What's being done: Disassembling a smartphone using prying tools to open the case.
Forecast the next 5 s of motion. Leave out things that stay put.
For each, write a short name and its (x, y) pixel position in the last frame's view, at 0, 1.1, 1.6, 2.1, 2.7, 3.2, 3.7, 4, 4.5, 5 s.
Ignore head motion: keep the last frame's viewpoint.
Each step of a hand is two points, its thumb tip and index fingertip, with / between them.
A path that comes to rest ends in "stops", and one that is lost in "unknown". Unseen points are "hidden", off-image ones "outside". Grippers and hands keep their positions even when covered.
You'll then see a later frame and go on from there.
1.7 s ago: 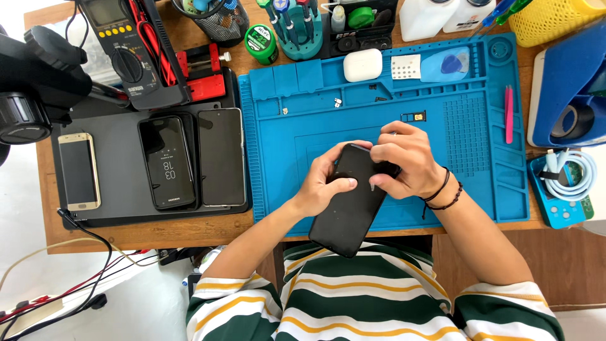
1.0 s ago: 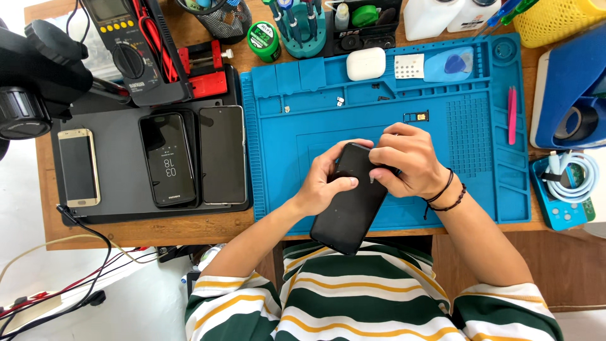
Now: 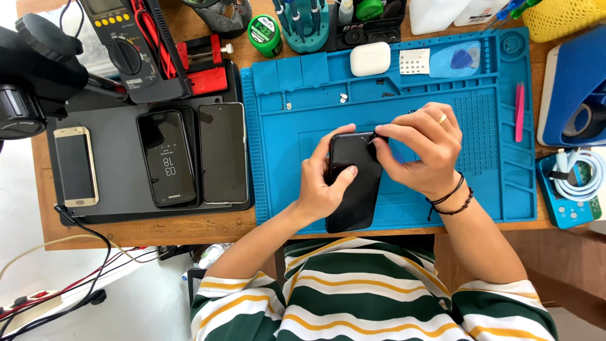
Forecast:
left hand: (353, 168)/(351, 128) (351, 169)/(348, 132) (349, 169)/(347, 133) (349, 168)/(348, 131) (345, 162)/(344, 126) (347, 165)/(346, 128) (355, 178)/(347, 134) (357, 181)/(349, 136) (348, 172)/(344, 133) (340, 164)/(340, 127)
right hand: (379, 131)/(376, 130) (391, 129)/(379, 131) (375, 131)/(370, 137) (381, 136)/(374, 136) (379, 129)/(374, 129) (374, 129)/(371, 132) (376, 134)/(377, 138) (378, 134)/(378, 141) (393, 135)/(393, 140) (402, 133)/(402, 136)

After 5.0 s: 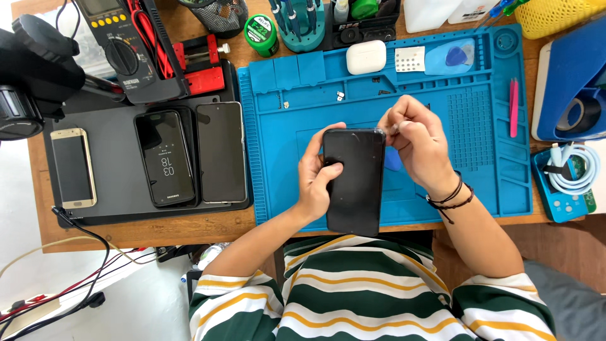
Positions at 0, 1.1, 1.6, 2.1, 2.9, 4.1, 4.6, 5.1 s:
black smartphone: (354, 182) (347, 192) (338, 192) (330, 192) (329, 186) (347, 195) (346, 197) (350, 203)
left hand: (339, 161)/(339, 123) (340, 164)/(359, 137) (338, 160)/(362, 137) (336, 162)/(370, 162) (319, 156)/(370, 158) (366, 178)/(360, 139) (368, 177)/(364, 143) (375, 181)/(373, 150)
right hand: (400, 128)/(400, 131) (392, 136)/(390, 148) (395, 138)/(391, 143) (366, 140)/(366, 126) (377, 135)/(377, 127) (378, 154)/(357, 141) (374, 157)/(364, 151) (385, 172)/(373, 160)

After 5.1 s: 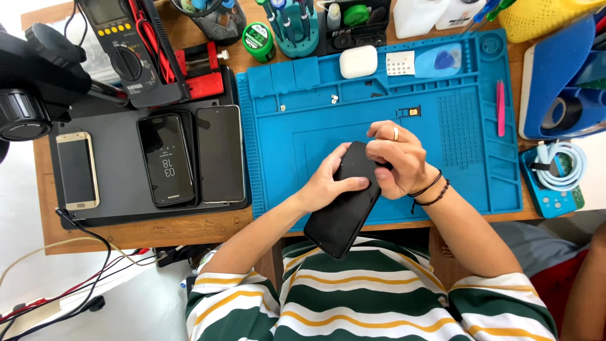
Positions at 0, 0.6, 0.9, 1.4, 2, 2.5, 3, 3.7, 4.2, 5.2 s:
right hand: (378, 170)/(367, 159) (380, 187)/(365, 163) (386, 189)/(368, 167) (381, 187)/(373, 168) (383, 188)/(374, 171) (373, 178)/(373, 167) (370, 181)/(367, 167) (382, 189)/(376, 173) (372, 182)/(373, 168) (380, 181)/(375, 172)

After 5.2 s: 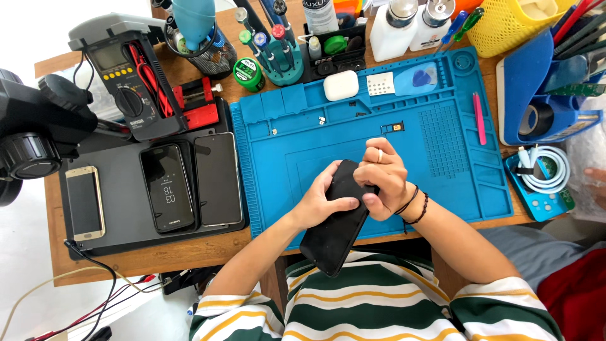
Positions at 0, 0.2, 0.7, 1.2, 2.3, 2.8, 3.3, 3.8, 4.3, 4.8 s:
black smartphone: (338, 219) (339, 212) (331, 194) (328, 186) (333, 191) (332, 189) (334, 190) (333, 190) (330, 186) (335, 189)
left hand: (360, 202)/(359, 170) (358, 197)/(354, 165) (343, 178)/(322, 147) (339, 172)/(313, 142) (348, 179)/(325, 146) (345, 178)/(320, 144) (347, 181)/(322, 147) (349, 182)/(322, 148) (342, 176)/(315, 144) (339, 185)/(318, 154)
right hand: (365, 195)/(361, 187) (356, 181)/(363, 178) (371, 134)/(349, 131) (348, 148)/(343, 132) (363, 154)/(342, 122) (354, 156)/(345, 115) (360, 151)/(343, 122) (364, 146)/(347, 119) (356, 148)/(353, 117) (358, 148)/(350, 114)

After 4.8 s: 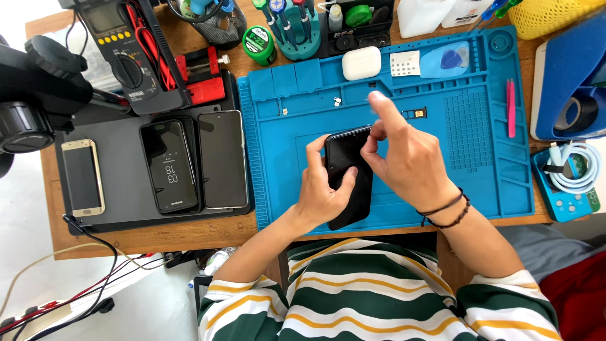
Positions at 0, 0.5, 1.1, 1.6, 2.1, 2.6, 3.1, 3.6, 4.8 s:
right hand: (377, 134)/(375, 96) (378, 134)/(365, 100) (382, 134)/(386, 96) (375, 133)/(370, 103) (380, 133)/(373, 103) (377, 137)/(368, 112) (377, 137)/(368, 122) (382, 132)/(378, 115) (381, 132)/(375, 92)

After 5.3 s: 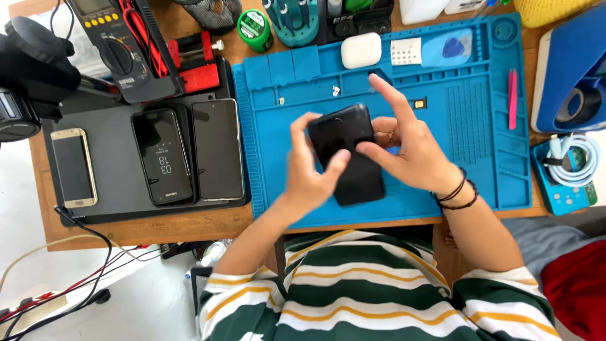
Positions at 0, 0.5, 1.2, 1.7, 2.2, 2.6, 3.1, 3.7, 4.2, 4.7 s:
black smartphone: (347, 155) (358, 179) (362, 186) (364, 180) (363, 185) (363, 183) (366, 181) (363, 182) (365, 179) (356, 170)
left hand: (343, 152)/(313, 116) (335, 135)/(342, 119) (340, 137)/(342, 133) (337, 137)/(346, 128) (345, 138)/(343, 135) (341, 134)/(342, 133) (339, 140)/(342, 139) (336, 133)/(334, 140) (339, 139)/(339, 136) (324, 123)/(326, 117)
right hand: (363, 149)/(370, 89) (357, 155)/(360, 92) (356, 158)/(353, 93) (359, 155)/(355, 93) (357, 158)/(352, 96) (359, 156)/(354, 94) (362, 157)/(352, 97) (359, 158)/(350, 99) (359, 156)/(350, 97) (361, 150)/(364, 88)

